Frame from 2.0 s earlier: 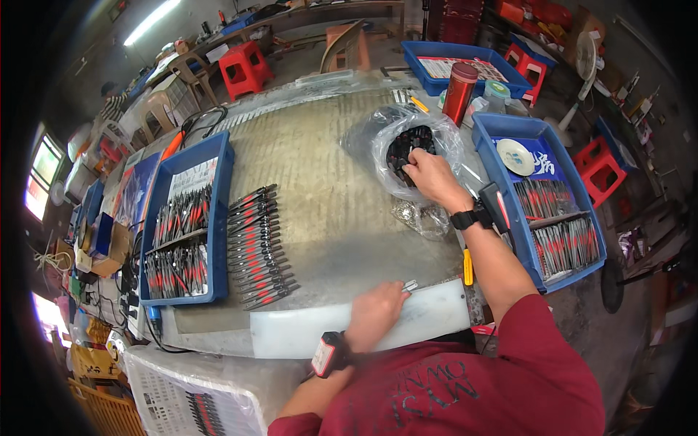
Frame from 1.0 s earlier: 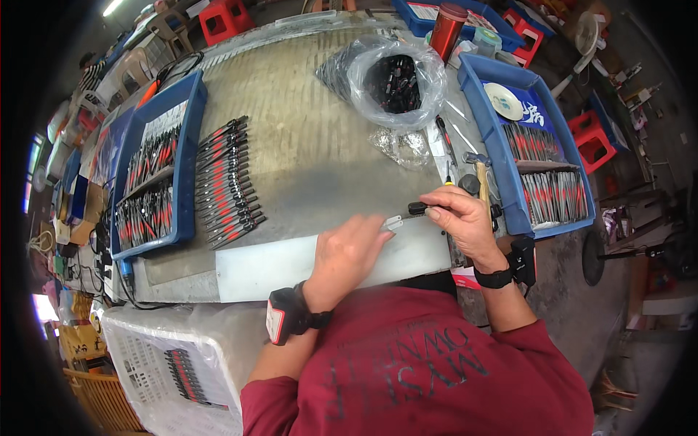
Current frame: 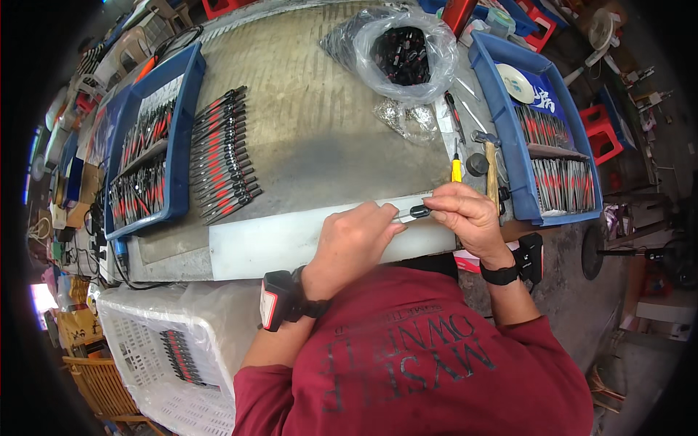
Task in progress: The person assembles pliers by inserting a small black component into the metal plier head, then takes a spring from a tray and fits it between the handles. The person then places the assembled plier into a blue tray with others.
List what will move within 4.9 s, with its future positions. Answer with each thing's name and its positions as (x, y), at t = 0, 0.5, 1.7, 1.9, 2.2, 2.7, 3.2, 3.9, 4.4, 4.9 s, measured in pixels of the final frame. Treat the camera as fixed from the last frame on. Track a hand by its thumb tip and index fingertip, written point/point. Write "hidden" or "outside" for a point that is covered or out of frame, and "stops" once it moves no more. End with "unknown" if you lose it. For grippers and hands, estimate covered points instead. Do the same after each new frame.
metal plier assembly with red and black handles: (399, 216) (402, 222) (406, 230) (408, 233) (406, 229) (395, 212) (388, 204) stops
small black plastic cap: (420, 211) (421, 218) (415, 228) (416, 231) (413, 227) (400, 211) (391, 203) stops
left hand: (396, 228)/(391, 213) (402, 235)/(394, 220) (407, 241)/(395, 232) (410, 243)/(394, 238) (406, 240)/(393, 232) (385, 222)/(383, 208) (382, 215)/(372, 212) stops
right hand: (431, 216)/(424, 203) (432, 221)/(426, 209) (423, 231)/(421, 216) (421, 235)/(420, 218) (423, 235)/(421, 217) (427, 209)/(424, 188) (440, 155)/(438, 149) (411, 126)/(411, 122) (406, 125)/(407, 120) (420, 123)/(417, 121)

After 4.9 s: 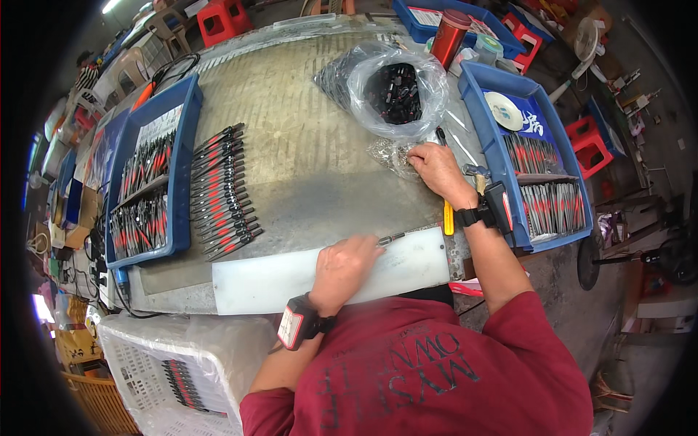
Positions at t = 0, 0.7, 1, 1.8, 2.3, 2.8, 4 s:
right hand: (413, 158)/(410, 156) (415, 165)/(415, 164) (418, 161)/(417, 162) (419, 162)/(418, 160) (401, 223)/(403, 222) (399, 233)/(401, 231) (420, 160)/(420, 160)

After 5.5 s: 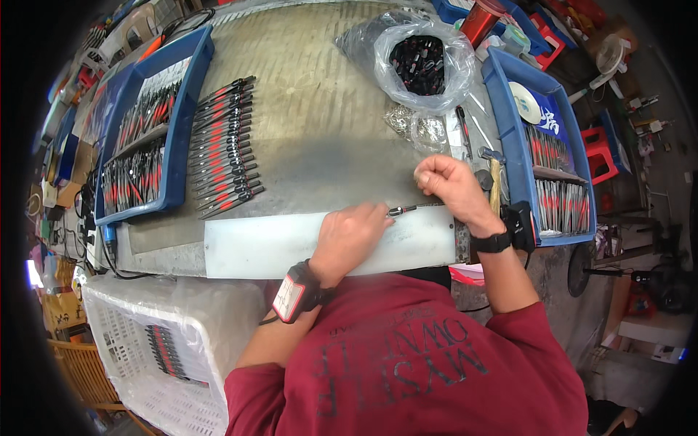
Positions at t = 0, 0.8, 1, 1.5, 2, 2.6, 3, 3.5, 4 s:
right hand: (418, 176)/(415, 179) (408, 206)/(407, 204) (411, 207)/(411, 205) (411, 215)/(409, 213) (412, 219)/(411, 218) (405, 214)/(408, 205) (406, 215)/(401, 210) (409, 214)/(406, 213) (409, 209)/(408, 215)

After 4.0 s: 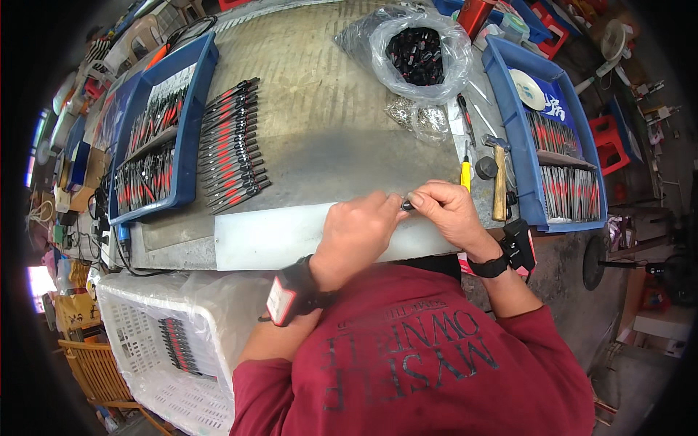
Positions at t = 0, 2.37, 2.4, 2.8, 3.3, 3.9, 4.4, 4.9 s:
metal plier assembly with red and black handles: (405, 204) (401, 200) (401, 200) (366, 153) (256, 101) hidden hidden hidden
small black plastic cap: (407, 204) (403, 200) (403, 199) (370, 152) (259, 99) hidden hidden hidden
left hand: (397, 216)/(393, 205) (399, 211)/(386, 208) (400, 211)/(387, 208) (363, 167)/(354, 157) (256, 112)/(250, 103) (240, 123)/(237, 115) (242, 124)/(239, 115) (202, 100)/(198, 100)
right hand: (412, 198)/(412, 204) (409, 193)/(413, 197) (409, 192)/(414, 197) (419, 192)/(417, 173) (413, 198)/(410, 185) (413, 203)/(410, 190) (415, 200)/(411, 188) (419, 192)/(413, 179)

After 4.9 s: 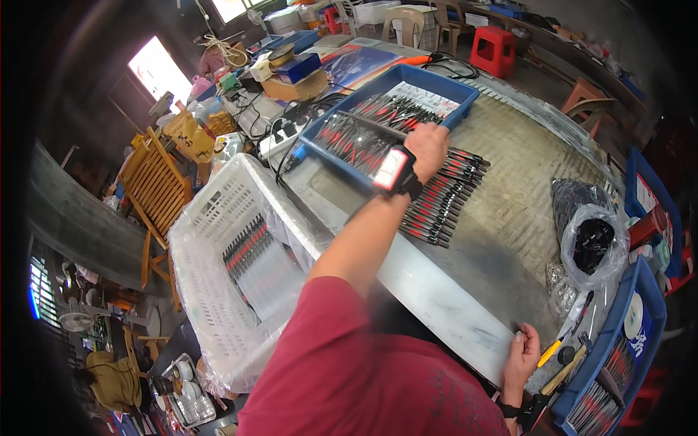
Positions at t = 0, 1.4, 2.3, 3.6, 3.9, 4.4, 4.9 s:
red and black plier half: hidden hidden hidden (534, 323) (527, 326) (520, 308) (516, 313)
left hand: (447, 141)/(443, 137) (383, 158)/(380, 157) (392, 139)/(383, 134) (535, 319)/(541, 308) (531, 317)/(532, 311) (525, 297)/(525, 293) (522, 303)/(520, 300)
right hand: (518, 335)/(521, 324) (520, 334)/(524, 324) (514, 336)/(520, 326) (535, 339)/(525, 336) (531, 347)/(532, 334) (579, 390)/(582, 391) (569, 394)/(572, 398)

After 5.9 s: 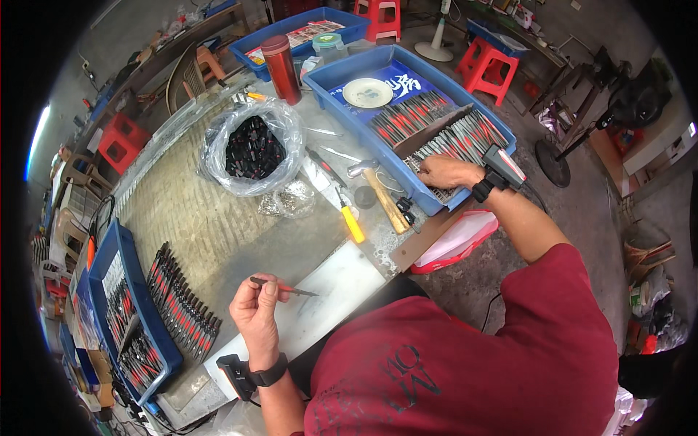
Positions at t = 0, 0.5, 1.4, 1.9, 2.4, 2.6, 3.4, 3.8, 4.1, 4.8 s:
red and black plier half: (284, 288) (284, 287) (296, 289) (322, 289) (318, 286) (322, 286) (325, 283) (324, 284) (322, 282) (309, 284)
dark metal plier half: hidden hidden hidden (335, 282) (331, 275) (331, 277) (328, 282) (326, 284) (324, 282) (312, 284)
left hand: (271, 281)/(273, 280) (271, 282)/(273, 280) (286, 281)/(289, 283) (311, 278)/(319, 273) (306, 275)/(314, 271) (310, 275)/(316, 267) (315, 272)/(320, 273) (310, 267)/(317, 273) (307, 265)/(317, 271) (307, 275)/(312, 282)
right hand: (414, 180)/(429, 179) (418, 183)/(433, 176) (415, 186)/(422, 191) (339, 287)/(344, 303) (335, 280)/(340, 281) (334, 281)/(336, 282) (330, 281)/(335, 282) (327, 281)/(329, 283) (324, 278)/(329, 281) (317, 280)/(323, 285)

